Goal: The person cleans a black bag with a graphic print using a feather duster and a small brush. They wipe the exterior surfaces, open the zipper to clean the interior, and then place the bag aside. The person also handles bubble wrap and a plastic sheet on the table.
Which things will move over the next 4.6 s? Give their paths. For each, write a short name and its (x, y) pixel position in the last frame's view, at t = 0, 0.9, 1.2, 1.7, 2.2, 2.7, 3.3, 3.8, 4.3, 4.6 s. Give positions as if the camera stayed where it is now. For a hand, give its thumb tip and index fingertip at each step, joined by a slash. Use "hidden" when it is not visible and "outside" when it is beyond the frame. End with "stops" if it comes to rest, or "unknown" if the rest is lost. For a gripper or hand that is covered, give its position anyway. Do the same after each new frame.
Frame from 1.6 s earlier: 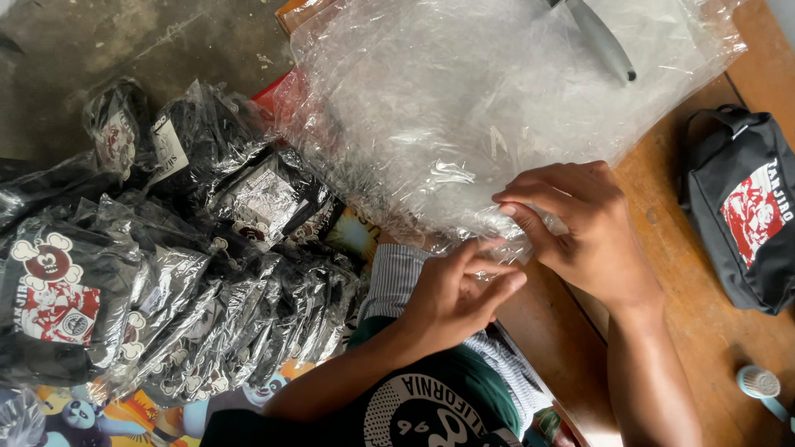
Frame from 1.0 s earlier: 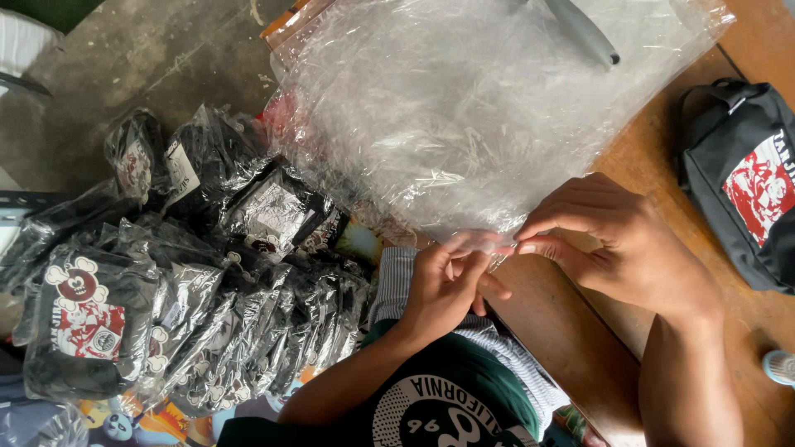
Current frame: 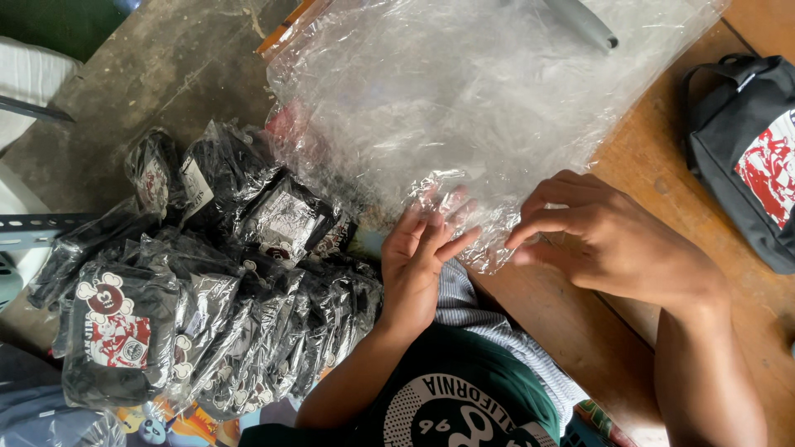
clear plastic bag: (466, 124) (461, 125) (463, 118) (461, 111) (458, 99) (444, 110) (439, 115) (428, 93) (440, 61) (459, 50)
left hand: (439, 220)/(445, 203) (481, 245)/(474, 222) (474, 243)/(469, 243) (470, 243)/(460, 238) (472, 250)/(468, 236) (430, 246)/(417, 240) (486, 273)/(464, 250) (424, 231)/(425, 212) (384, 135)/(349, 92) (372, 116)/(319, 67)
right hand: (517, 263)/(509, 250) (475, 213)/(478, 215) (482, 187)/(480, 195) (459, 179)/(462, 176) (456, 78)/(458, 86) (461, 259)/(420, 191) (439, 192)/(436, 192) (524, 69)/(523, 66) (589, 67)/(582, 62) (698, 34)/(684, 18)

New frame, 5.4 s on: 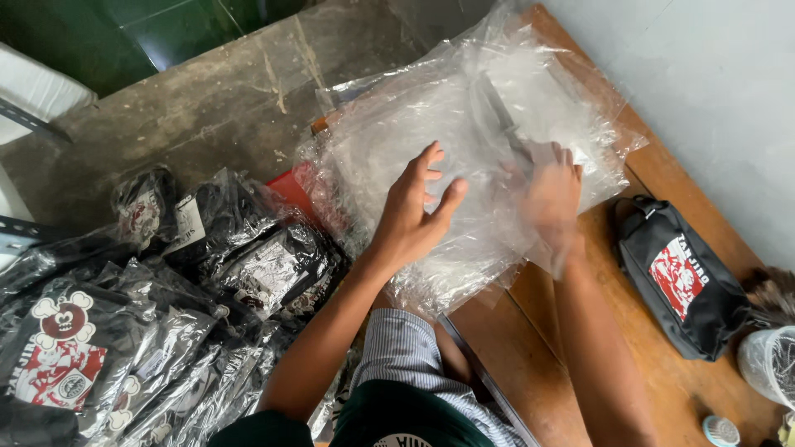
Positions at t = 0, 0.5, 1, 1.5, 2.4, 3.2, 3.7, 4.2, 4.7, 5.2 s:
clear plastic bag: (478, 161) (443, 233) (348, 286) (266, 291) (548, 367) (655, 390) (690, 389) (747, 424) (618, 401) (635, 400)
grey lint roller handle: (509, 130) (445, 186) (488, 155) (501, 144) (511, 150) stops
left hand: (464, 184)/(438, 147) (388, 162)/(447, 143) (302, 190)/(371, 146) (207, 251)/(277, 173) (468, 315)/(551, 256) (555, 359)/(559, 306) (539, 327)/(538, 311) (573, 394)/(549, 273) (521, 346)/(508, 317) (532, 394)/(499, 326)
right hand: (504, 161)/(533, 144) (471, 239)/(498, 199) (502, 190)/(508, 173) (503, 175)/(521, 157) (655, 261)/(701, 238) outside outside outside (731, 379)/(730, 339) outside

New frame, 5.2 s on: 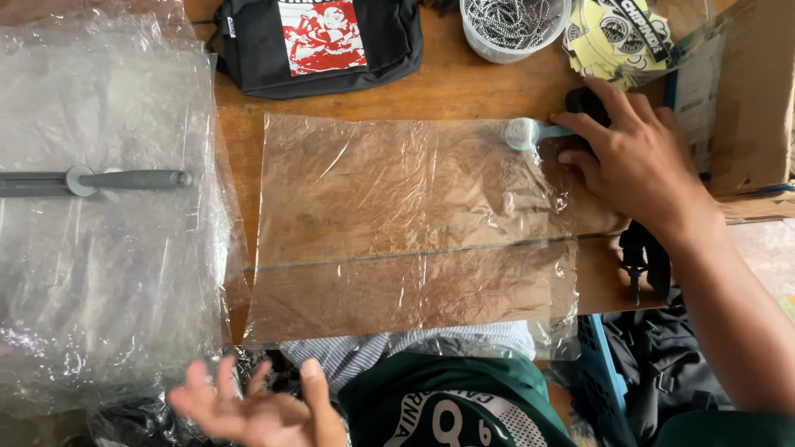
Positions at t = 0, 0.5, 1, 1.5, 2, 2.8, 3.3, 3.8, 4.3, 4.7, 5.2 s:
clear plastic bag: (412, 232) (409, 224) (388, 226) (420, 206) (425, 211) (423, 204) stops
small light blue brush: (549, 132) (560, 122) (597, 85) (547, 123) (554, 130) (554, 130) (554, 130) (554, 130) (560, 127) (565, 119) (553, 117)
brown feather duster: outside outside outside outside outside outside outside (333, 201) (344, 235) (337, 232) (341, 219)
black strap with clip: (643, 248) (643, 248) (643, 248) (643, 248) (643, 248) (643, 248) (643, 248) (643, 248) (662, 214) (665, 197) (665, 200)
left hand: (306, 366)/(192, 381) (425, 307)/(412, 250) (416, 299)/(399, 245) (448, 284)/(425, 218) (382, 289)/(353, 227) outside outside (340, 256)/(303, 206) (326, 214)/(313, 199) (320, 226)/(315, 206) (333, 220)/(328, 200)
right hand: (572, 155)/(561, 114) (620, 135)/(593, 111) (639, 108)/(627, 97) (586, 135)/(580, 119) (578, 174)/(592, 106) outside outside (460, 323)/(453, 288) (557, 176)/(562, 142) (553, 172)/(568, 137) (577, 138)/(584, 120)

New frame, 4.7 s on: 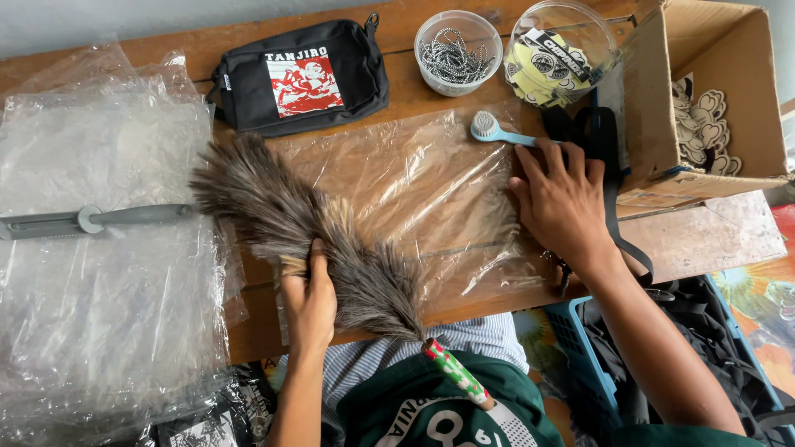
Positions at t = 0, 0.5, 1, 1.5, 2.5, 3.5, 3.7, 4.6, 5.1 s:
small light blue brush: (515, 137) (508, 138) (538, 111) (530, 127) (522, 148) stops
brown feather duster: (329, 248) (332, 235) (333, 241) (313, 233) (369, 270) (538, 206) (399, 236) (450, 218) (425, 245)
left hand: (315, 241)/(309, 226) (326, 232)/(320, 218) (323, 238)/(315, 223) (320, 246)/(313, 230) (318, 317)/(303, 291) (320, 314)/(303, 268) stops
right hand: (511, 179)/(520, 150) (530, 153)/(533, 138) (555, 138)/(557, 133) (549, 162)/(564, 156) (451, 403)/(448, 350) (529, 372)/(544, 324) (474, 405)/(471, 353) (505, 360)/(503, 315) (500, 380)/(499, 336)

